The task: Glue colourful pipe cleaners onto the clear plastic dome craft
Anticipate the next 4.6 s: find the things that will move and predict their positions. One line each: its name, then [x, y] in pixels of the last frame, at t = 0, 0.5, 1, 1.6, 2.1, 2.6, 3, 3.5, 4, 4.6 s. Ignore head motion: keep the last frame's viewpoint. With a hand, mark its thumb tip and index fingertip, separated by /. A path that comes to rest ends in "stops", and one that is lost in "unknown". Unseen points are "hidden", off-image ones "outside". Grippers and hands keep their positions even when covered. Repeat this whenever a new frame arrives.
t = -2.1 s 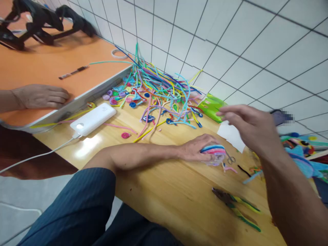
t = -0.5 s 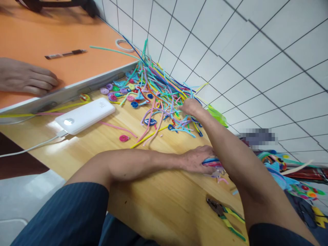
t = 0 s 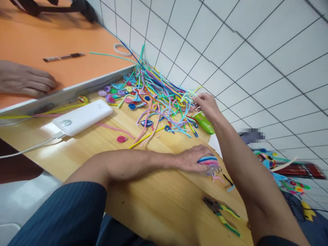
clear plastic dome wrapped in colourful pipe cleaners: [208, 165] [206, 164] [206, 164] [203, 163] [203, 160] [204, 160] [204, 160] [204, 161] [205, 161] [203, 149]
light green pipe cleaner: [189, 95] [239, 141] [224, 162] [225, 162] [223, 158] [228, 160] [228, 161] [226, 162] [228, 162] [228, 165]
left hand: [207, 171]/[214, 159] [209, 168]/[212, 157] [206, 167]/[210, 155] [204, 165]/[208, 152] [205, 163]/[207, 150] [204, 162]/[206, 150] [206, 164]/[206, 149] [207, 164]/[207, 149] [207, 168]/[207, 143] [203, 163]/[206, 139]
right hand: [190, 99]/[195, 101] [242, 146]/[244, 153] [229, 168]/[227, 172] [228, 168]/[227, 171] [229, 165]/[225, 169] [233, 166]/[227, 167] [234, 168]/[229, 168] stops

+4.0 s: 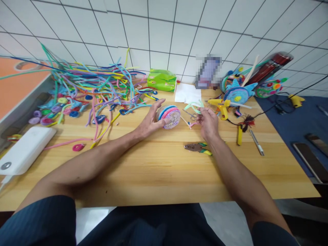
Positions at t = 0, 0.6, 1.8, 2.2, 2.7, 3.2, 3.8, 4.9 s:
clear plastic dome wrapped in colourful pipe cleaners: [170, 117] [167, 108] [168, 100] stops
light green pipe cleaner: [194, 105] [194, 107] [180, 122] [185, 120] [184, 124] [184, 127] [184, 127] [203, 124]
left hand: [169, 122]/[165, 100] [170, 120]/[165, 97] [179, 121]/[174, 127] [181, 120]/[173, 122] [183, 123]/[178, 133] [189, 131]/[183, 138] [175, 109]/[172, 120] [181, 126]/[183, 128]
right hand: [198, 107]/[199, 110] [198, 105]/[199, 110] [184, 117]/[183, 122] [196, 108]/[194, 114] [190, 112]/[187, 117] [188, 114]/[186, 117] [192, 107]/[194, 112] [215, 98]/[217, 103]

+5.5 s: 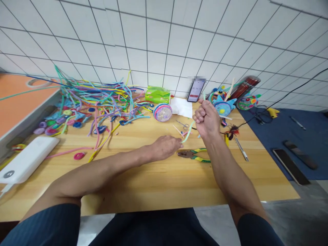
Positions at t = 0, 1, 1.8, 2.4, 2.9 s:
light green pipe cleaner: [191, 128] [192, 125] [185, 130] [186, 133] [176, 139]
left hand: [182, 146]/[176, 150] [191, 140]/[189, 147] [186, 135]/[188, 147] [187, 138]/[188, 146] [183, 125]/[183, 133]
right hand: [199, 96]/[201, 102] [198, 101]/[200, 102] [191, 104]/[197, 111] [194, 103]/[199, 110] [182, 110]/[189, 117]

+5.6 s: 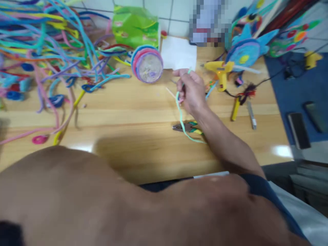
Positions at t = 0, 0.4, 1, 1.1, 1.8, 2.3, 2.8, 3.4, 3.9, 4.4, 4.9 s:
light green pipe cleaner: [180, 113] [182, 111] [175, 108] [170, 111] [191, 101] [191, 101] [190, 100] [192, 98] [186, 99] [179, 96] [180, 94]
right hand: [180, 60]/[176, 76] [184, 55]/[177, 73] [187, 48]/[180, 67] [180, 58]/[176, 77] [202, 51]/[194, 82] [202, 52]/[194, 82] [201, 52]/[193, 82] [216, 40]/[197, 77] [208, 45]/[190, 75] [180, 58]/[177, 83] [181, 59]/[182, 77]

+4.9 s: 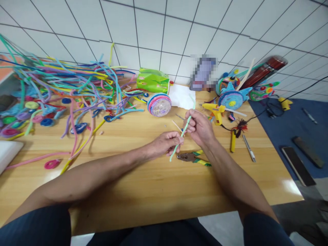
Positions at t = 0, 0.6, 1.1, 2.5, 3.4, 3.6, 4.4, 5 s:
light green pipe cleaner: [184, 130] [186, 130] [180, 131] [187, 120] [192, 121] [191, 121] [186, 126] [187, 114]
left hand: [189, 141]/[178, 144] [188, 136]/[180, 140] [186, 135]/[180, 141] [188, 136]/[183, 142] [188, 140]/[181, 145] [186, 140]/[179, 147] [191, 149]/[178, 156] [184, 130]/[171, 141]
right hand: [186, 108]/[186, 117] [188, 106]/[188, 122] [179, 111]/[182, 126] [192, 106]/[187, 117] [194, 103]/[192, 118] [191, 103]/[191, 118] [184, 107]/[184, 122] [182, 114]/[185, 125]

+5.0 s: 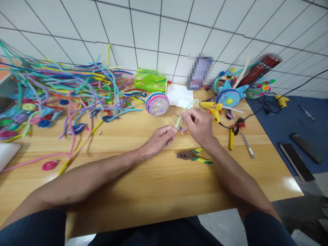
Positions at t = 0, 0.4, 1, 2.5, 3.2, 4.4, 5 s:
light green pipe cleaner: [184, 112] [199, 107] [199, 125] [185, 129] [185, 129] [216, 132] [183, 123]
left hand: [182, 127]/[170, 140] [179, 131]/[169, 142] [175, 129]/[169, 140] [181, 131]/[173, 136] [180, 127]/[173, 135] [178, 129]/[172, 136] [177, 122]/[168, 129]
right hand: [179, 111]/[183, 123] [175, 126]/[171, 129] [175, 127]/[174, 131] [181, 127]/[178, 130] [178, 128]/[177, 130] [178, 133]/[174, 135] [179, 123]/[177, 122]

